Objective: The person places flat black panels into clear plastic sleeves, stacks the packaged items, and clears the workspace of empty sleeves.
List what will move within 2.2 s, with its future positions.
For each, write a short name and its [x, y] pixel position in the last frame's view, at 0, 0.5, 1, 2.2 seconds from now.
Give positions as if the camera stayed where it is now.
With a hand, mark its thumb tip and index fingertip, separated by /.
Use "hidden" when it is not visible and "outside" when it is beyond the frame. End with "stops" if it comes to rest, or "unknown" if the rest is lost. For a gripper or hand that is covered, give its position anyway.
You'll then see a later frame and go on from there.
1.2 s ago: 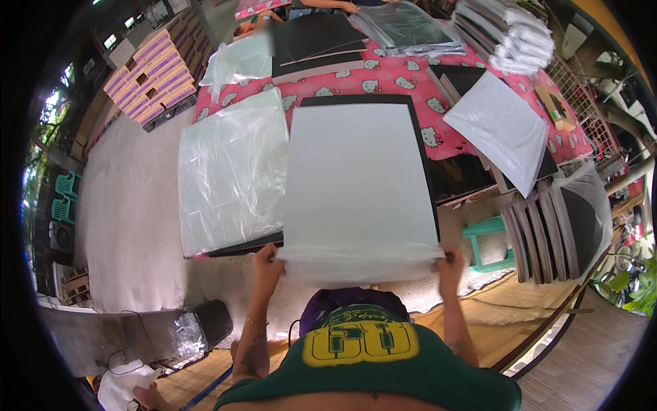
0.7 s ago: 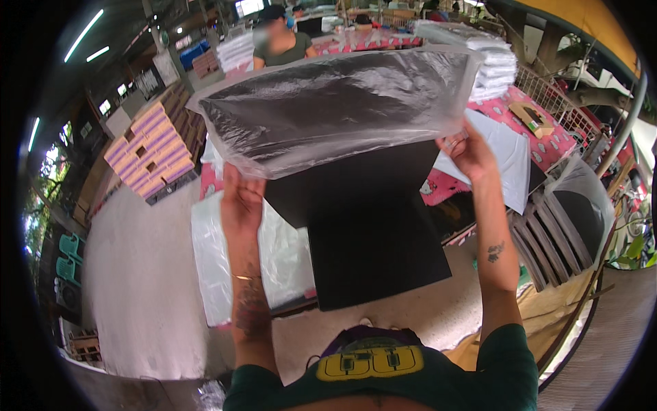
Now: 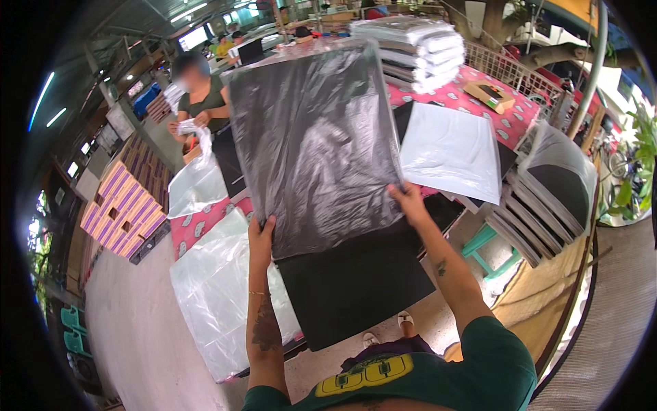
black panel with white back: [316, 154] [454, 149] [441, 157] [441, 157]
clear plastic sleeve: [314, 149] [454, 143] [440, 154] [440, 154]
flat black panel: [351, 277] [351, 277] [341, 253] [321, 261]
left hand: [273, 216]/[272, 209] [388, 163]/[390, 164] [311, 257]/[304, 249] [178, 325]/[176, 325]
right hand: [390, 188]/[388, 183] [490, 179]/[492, 177] [482, 201]/[490, 190] [436, 231]/[427, 227]

